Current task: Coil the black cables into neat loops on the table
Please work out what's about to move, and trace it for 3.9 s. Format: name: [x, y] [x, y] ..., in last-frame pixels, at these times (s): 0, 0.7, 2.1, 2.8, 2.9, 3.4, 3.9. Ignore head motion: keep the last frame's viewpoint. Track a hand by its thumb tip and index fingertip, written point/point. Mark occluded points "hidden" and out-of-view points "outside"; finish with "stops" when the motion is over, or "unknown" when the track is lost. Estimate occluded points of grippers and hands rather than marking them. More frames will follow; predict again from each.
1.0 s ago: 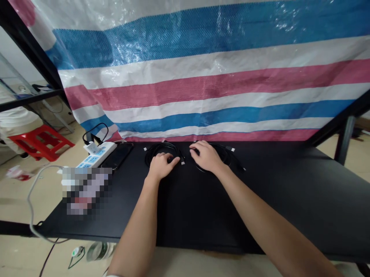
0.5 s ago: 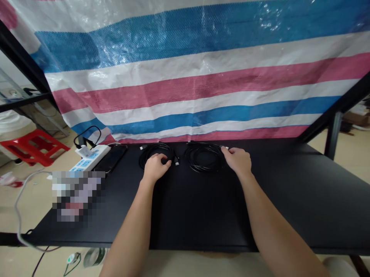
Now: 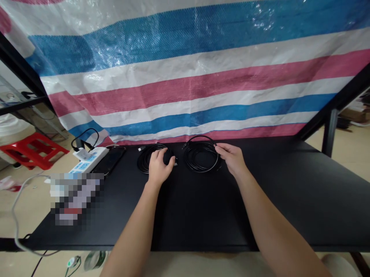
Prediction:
black cable: [202, 152] [192, 149] [197, 140] [202, 137] [202, 139] [201, 142] [195, 156]
left hand: [173, 156]/[169, 149] [154, 143]/[157, 159] [134, 148]/[135, 158] [158, 147]/[158, 160] [164, 150]/[163, 163] [171, 152]/[169, 167] [174, 152]/[175, 162]
right hand: [213, 147]/[212, 147] [225, 146]/[224, 146] [230, 139]/[234, 142] [220, 138]/[222, 149] [223, 137]/[222, 150] [204, 148]/[217, 156] [208, 149]/[215, 164]

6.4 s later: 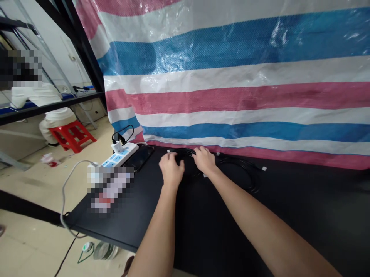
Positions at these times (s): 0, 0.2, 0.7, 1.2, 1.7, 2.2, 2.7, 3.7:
black cable: [238, 174] [238, 174] [240, 172] [241, 173] [238, 172] [246, 172] [242, 176] [237, 200]
left hand: [183, 164]/[180, 157] [198, 175]/[199, 172] [195, 170]/[198, 168] [200, 169]/[197, 164] [200, 169]/[198, 164] [208, 167]/[205, 156] [212, 169]/[214, 165] [212, 158]/[205, 168]
right hand: [193, 155]/[193, 152] [194, 154]/[194, 153] [260, 168]/[258, 168] [257, 173]/[256, 175] [255, 174]/[254, 173] [263, 165]/[260, 165] [267, 163]/[259, 166] [242, 175]/[237, 168]

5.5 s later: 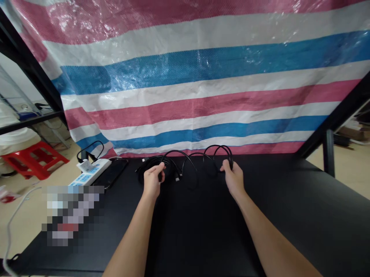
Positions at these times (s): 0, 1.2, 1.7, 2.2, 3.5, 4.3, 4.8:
black cable: [198, 160] [201, 159] [199, 171] [187, 167] [156, 172] [202, 171] [212, 165]
bundle of coiled black cables: hidden hidden hidden hidden hidden [201, 176] [212, 172]

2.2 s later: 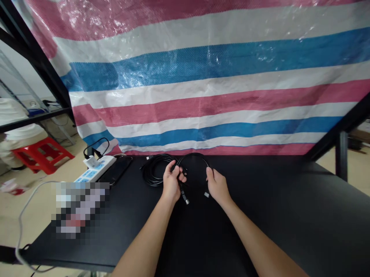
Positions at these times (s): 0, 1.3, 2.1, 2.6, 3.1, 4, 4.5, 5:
black cable: [193, 166] [160, 170] [207, 171] [218, 164] [220, 167] [220, 160] [216, 163] [201, 158]
bundle of coiled black cables: hidden hidden [208, 180] [219, 175] stops
left hand: [180, 163]/[176, 161] [147, 168]/[145, 166] [172, 169]/[171, 167] [171, 169]/[170, 167] [174, 170]/[173, 167] [169, 167]/[167, 164] [192, 180]/[194, 177] [167, 165]/[167, 163]
right hand: [206, 166]/[207, 179] [165, 169]/[167, 172] [220, 175]/[220, 177] [230, 169]/[228, 166] [236, 164]/[238, 160] [233, 162]/[232, 163] [233, 166]/[232, 166] [236, 165]/[237, 165]

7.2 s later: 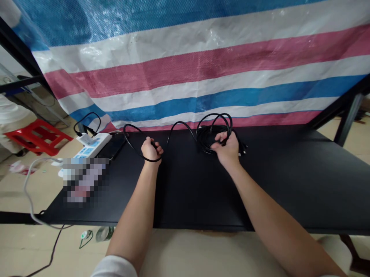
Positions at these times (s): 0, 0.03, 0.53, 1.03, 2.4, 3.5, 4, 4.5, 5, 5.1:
black cable: [197, 129] [197, 129] [200, 130] [194, 129] [179, 145] [172, 140] stops
left hand: [149, 138]/[151, 140] [149, 138]/[151, 140] [159, 135]/[159, 139] [169, 133]/[168, 142] unknown

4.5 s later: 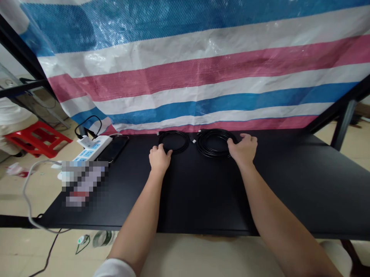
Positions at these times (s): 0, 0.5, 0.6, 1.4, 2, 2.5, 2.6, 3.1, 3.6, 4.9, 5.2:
black cable: [216, 142] [218, 142] [219, 139] [206, 137] [206, 135] [205, 130] [205, 130] [210, 130] [204, 132] [192, 145] [193, 146]
left hand: [169, 151]/[163, 145] [169, 147]/[163, 143] [169, 146]/[163, 143] [174, 138]/[172, 144] [138, 141]/[140, 141] [139, 141]/[139, 142] [140, 140]/[139, 142] [138, 139]/[139, 142] [156, 138]/[156, 142] [174, 139]/[174, 157] [176, 139]/[173, 145]
right hand: [229, 138]/[233, 137] [234, 140]/[234, 141] [235, 136]/[235, 136] [248, 129]/[242, 132] [253, 130]/[255, 136] [250, 128]/[256, 134] [229, 135]/[247, 133] [237, 127]/[242, 134] unknown

